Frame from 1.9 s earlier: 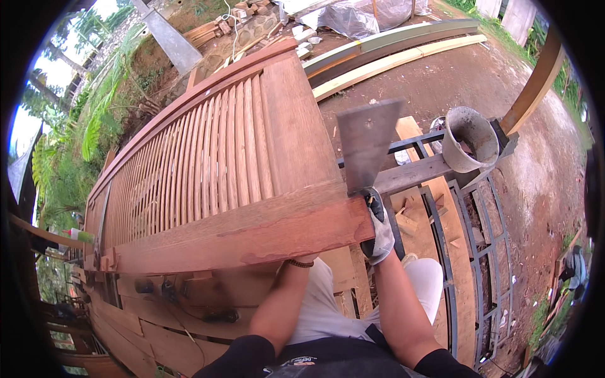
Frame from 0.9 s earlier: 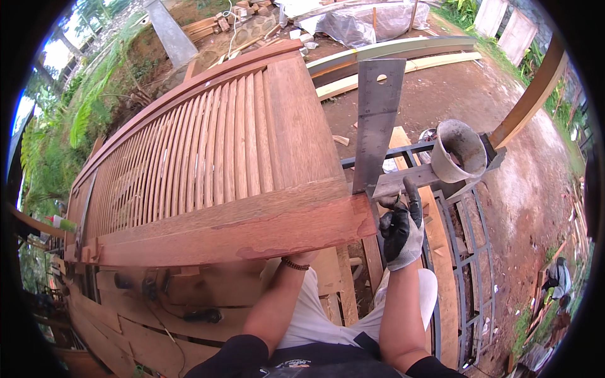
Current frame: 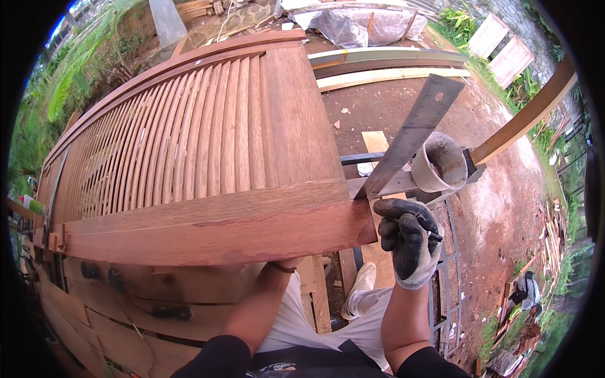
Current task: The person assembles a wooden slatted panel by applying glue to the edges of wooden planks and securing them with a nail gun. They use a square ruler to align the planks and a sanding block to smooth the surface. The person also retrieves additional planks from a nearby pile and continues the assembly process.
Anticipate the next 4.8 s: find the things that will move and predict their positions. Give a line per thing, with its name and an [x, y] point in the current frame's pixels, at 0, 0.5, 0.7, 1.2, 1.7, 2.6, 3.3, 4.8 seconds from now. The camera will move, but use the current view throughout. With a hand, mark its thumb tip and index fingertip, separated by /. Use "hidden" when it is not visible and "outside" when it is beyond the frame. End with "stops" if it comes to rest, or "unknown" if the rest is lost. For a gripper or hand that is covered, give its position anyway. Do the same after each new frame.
steel try square with teal handle: [408, 142] [420, 142] [424, 143] [430, 144] [426, 144] [323, 190] [322, 207] [325, 199]
dark pencil: [427, 233] [385, 220] [385, 218] [387, 218] [386, 217] [366, 240] hidden hidden
left hand: [302, 227]/[301, 213] [303, 230]/[303, 216] [305, 230]/[304, 216] [306, 229]/[305, 216] [307, 229]/[306, 216] [275, 274]/[264, 259] [309, 296]/[293, 240] [312, 289]/[327, 234]
right hand: [408, 216]/[388, 206] [381, 224]/[379, 205] [376, 222]/[376, 202] [379, 220]/[379, 201] [387, 218]/[388, 199] [361, 289]/[368, 271] [326, 265]/[309, 287] [332, 273]/[317, 292]

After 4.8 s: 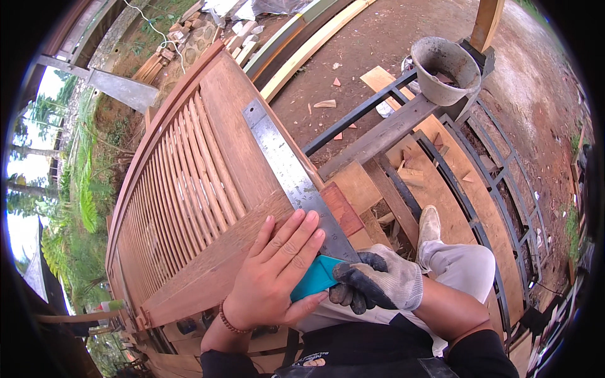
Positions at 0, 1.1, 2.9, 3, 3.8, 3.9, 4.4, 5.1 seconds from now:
steel try square with teal handle: [304, 197] hidden [293, 187] [294, 183] [314, 200] [310, 212] [287, 199] [245, 191]
right hand: [341, 269]/[339, 288] [407, 254]/[393, 208] [423, 193]/[412, 181] [431, 198]/[422, 187] [413, 223]/[405, 206] [387, 239]/[384, 216] [489, 334]/[493, 326] [465, 278]/[475, 268]

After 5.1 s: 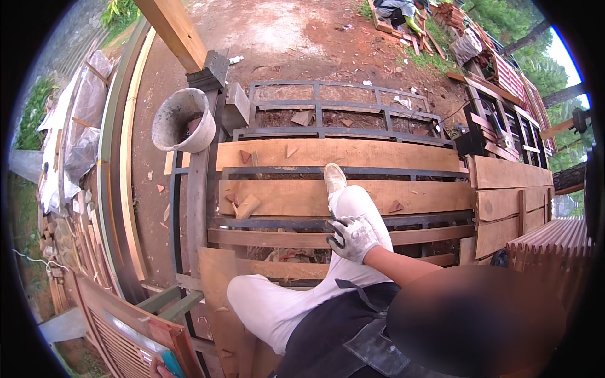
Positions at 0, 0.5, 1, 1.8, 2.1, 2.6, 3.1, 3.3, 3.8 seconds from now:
left hand: [161, 363]/[151, 358] [122, 313]/[114, 312] [259, 127]/[255, 130] [262, 56]/[262, 59] [298, 44]/[297, 49] [284, 13]/[282, 15] outside outside outside
right hand: [332, 239]/[332, 223] [368, 165]/[367, 169] [442, 172]/[443, 179] [392, 80]/[395, 89] [395, 93]/[398, 102] [356, 32]/[357, 39] outside outside [361, 6]/[361, 8]

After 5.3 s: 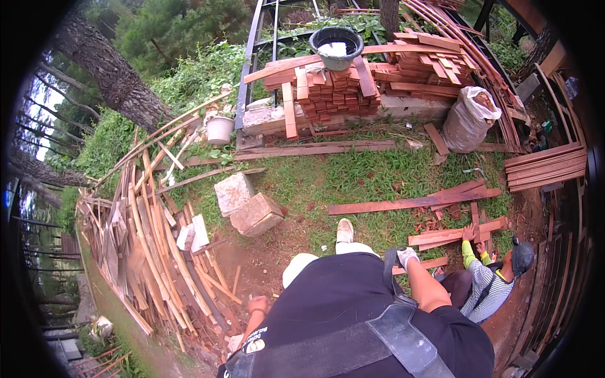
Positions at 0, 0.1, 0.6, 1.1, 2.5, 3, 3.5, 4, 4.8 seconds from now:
bunch of short reddish wooden planks: hidden hidden hidden [297, 53] [309, 67] [300, 65] [299, 70] [265, 71] [260, 65]
left hand: [265, 298]/[266, 298] [271, 294]/[274, 294] [225, 185]/[226, 185] [226, 135]/[227, 137] [287, 78]/[289, 72] [276, 83]/[277, 78] [274, 87]/[280, 80] [237, 88]/[245, 82] [249, 86]/[253, 85]
right hand: [397, 252]/[395, 256] [402, 226]/[399, 226] [361, 185]/[363, 182] [317, 114]/[319, 110] [286, 139]/[295, 138] [290, 141]/[298, 142] [291, 137]/[300, 139] [294, 136]/[302, 138] [315, 152]/[319, 155]

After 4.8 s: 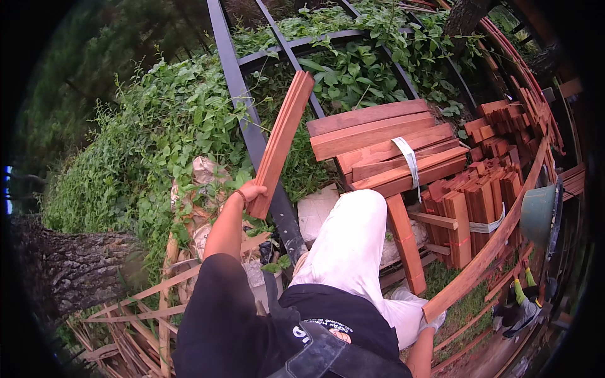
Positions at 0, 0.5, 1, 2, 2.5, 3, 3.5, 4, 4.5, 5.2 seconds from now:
bunch of short reddish wooden planks: [283, 142] [279, 130] [282, 136] [278, 135] [284, 138] [290, 140] [295, 130] [315, 152] [556, 230] hidden
left hand: [266, 192]/[268, 183] [260, 189]/[249, 176] [297, 175]/[291, 159] [258, 212]/[257, 212] [272, 187]/[265, 186] [278, 190]/[260, 179] [283, 189]/[270, 183] [309, 181]/[310, 185] [477, 336]/[464, 300] unknown
right hand: [442, 305]/[439, 299] [438, 306]/[436, 301] [427, 305]/[430, 302] [442, 304]/[440, 299] [437, 299]/[443, 297] [429, 305]/[435, 304] [431, 310]/[439, 308] [446, 291]/[448, 287] [408, 348]/[403, 349] outside

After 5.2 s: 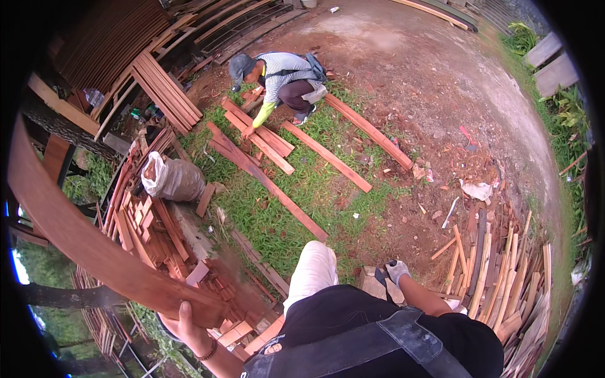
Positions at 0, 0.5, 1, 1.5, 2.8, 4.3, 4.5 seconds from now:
bunch of short reddish wooden planks: [99, 260] [310, 103] [355, 41] [354, 6] outside outside outside
left hand: [184, 304]/[162, 282] [313, 154]/[305, 153] [352, 79]/[344, 83] [360, 27]/[354, 32] outside outside outside
right hand: [385, 265]/[387, 266] [414, 194]/[414, 197] [415, 134]/[414, 138] [427, 34]/[425, 32] outside outside outside

